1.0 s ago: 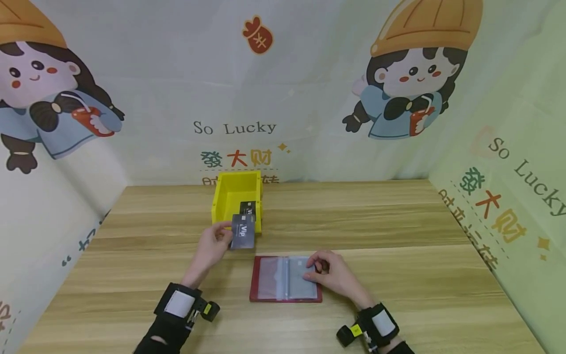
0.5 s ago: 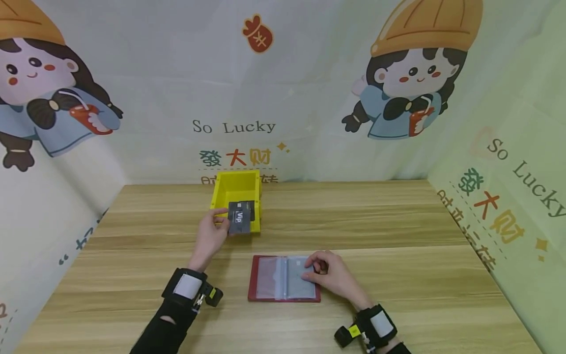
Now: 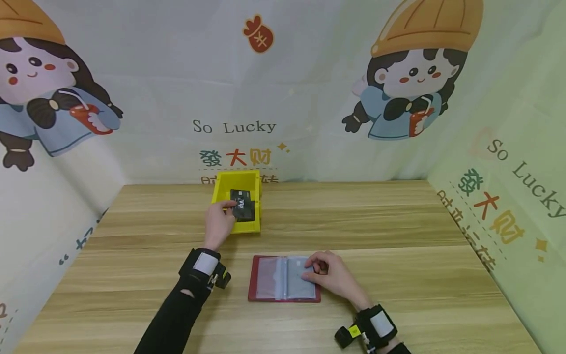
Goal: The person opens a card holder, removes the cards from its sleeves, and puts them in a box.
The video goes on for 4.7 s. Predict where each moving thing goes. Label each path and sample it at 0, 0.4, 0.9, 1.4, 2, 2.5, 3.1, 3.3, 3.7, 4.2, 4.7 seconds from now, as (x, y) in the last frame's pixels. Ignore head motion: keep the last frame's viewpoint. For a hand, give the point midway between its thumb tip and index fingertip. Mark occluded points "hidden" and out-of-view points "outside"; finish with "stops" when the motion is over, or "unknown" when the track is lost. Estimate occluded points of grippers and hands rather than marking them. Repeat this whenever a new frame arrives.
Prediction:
left hand: (231, 204) (233, 204) (239, 212) (242, 216) (244, 216) (245, 218) (245, 207) (253, 218) (274, 257) (283, 268) (285, 266)
right hand: (296, 265) (296, 265) (296, 266) (296, 265) (296, 266) (297, 265) (297, 265) (296, 265) (295, 259) (294, 257) (295, 248)

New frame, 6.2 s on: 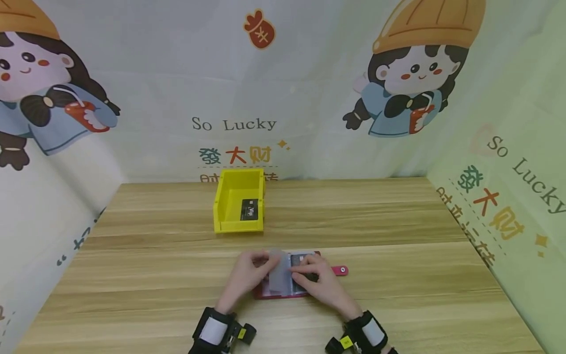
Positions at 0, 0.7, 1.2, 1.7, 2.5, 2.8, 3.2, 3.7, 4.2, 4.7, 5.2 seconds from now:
left hand: (273, 253) (260, 251) (266, 252) (280, 254) stops
right hand: (284, 266) (294, 258) (300, 253) (299, 255) stops

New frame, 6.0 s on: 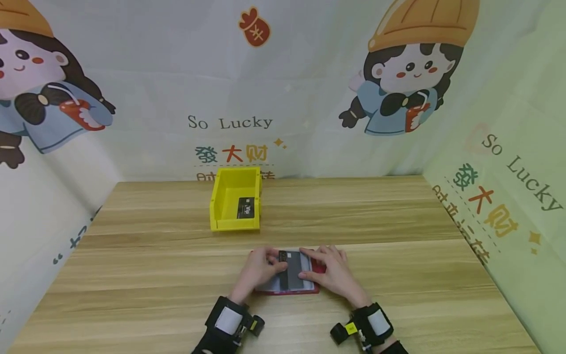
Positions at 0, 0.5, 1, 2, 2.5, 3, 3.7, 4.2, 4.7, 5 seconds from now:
plain black chip card: (290, 270) (284, 270) (272, 261) (243, 214) (240, 201) (246, 203) stops
left hand: (277, 255) (272, 257) (261, 248) (232, 204) (228, 191) (235, 199) (240, 204) (240, 205) (239, 207) (245, 204)

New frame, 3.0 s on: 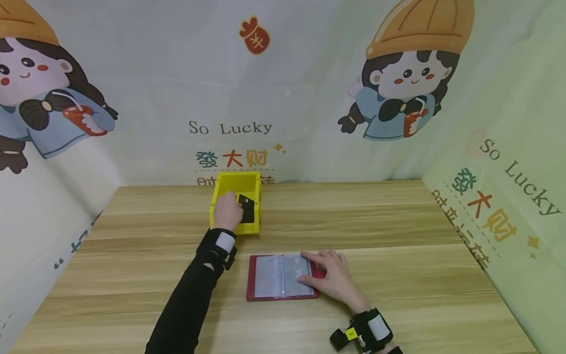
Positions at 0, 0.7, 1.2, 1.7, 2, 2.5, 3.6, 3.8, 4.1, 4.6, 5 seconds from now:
left hand: (236, 203) (240, 208) (240, 209) (239, 211) (245, 208) (267, 259) (273, 269) (272, 269) (271, 265) (270, 258) (269, 255)
right hand: (293, 260) (293, 260) (293, 260) (293, 260) (293, 260) (293, 258) (293, 256) (294, 259) (293, 264) (282, 265) (276, 271)

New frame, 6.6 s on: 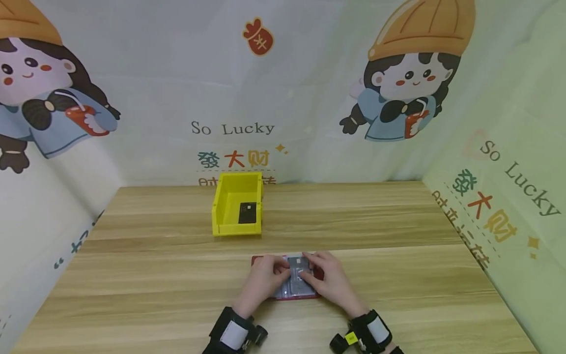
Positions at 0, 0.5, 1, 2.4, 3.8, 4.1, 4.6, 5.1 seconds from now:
black VIP card: (300, 275) (300, 275) (300, 275) (300, 275) (298, 275) (297, 275) (294, 274) (285, 273)
left hand: (282, 264) (281, 263) (283, 264) (281, 258) (282, 259) (281, 259) (279, 260) (271, 258)

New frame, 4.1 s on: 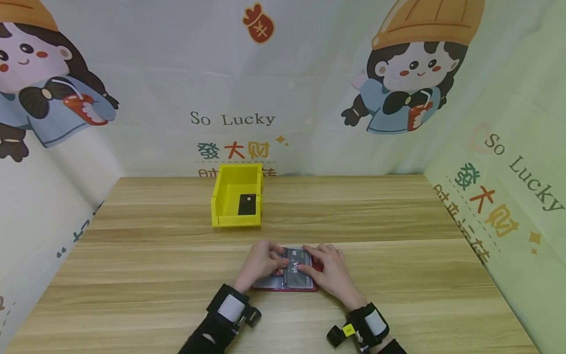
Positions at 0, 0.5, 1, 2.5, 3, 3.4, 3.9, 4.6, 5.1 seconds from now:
black VIP card: (296, 267) (293, 267) (284, 265) (244, 214) (245, 201) (245, 198) (248, 201) stops
left hand: (281, 252) (278, 253) (270, 250) (232, 206) (233, 196) (234, 192) (241, 197) (244, 207) (246, 201)

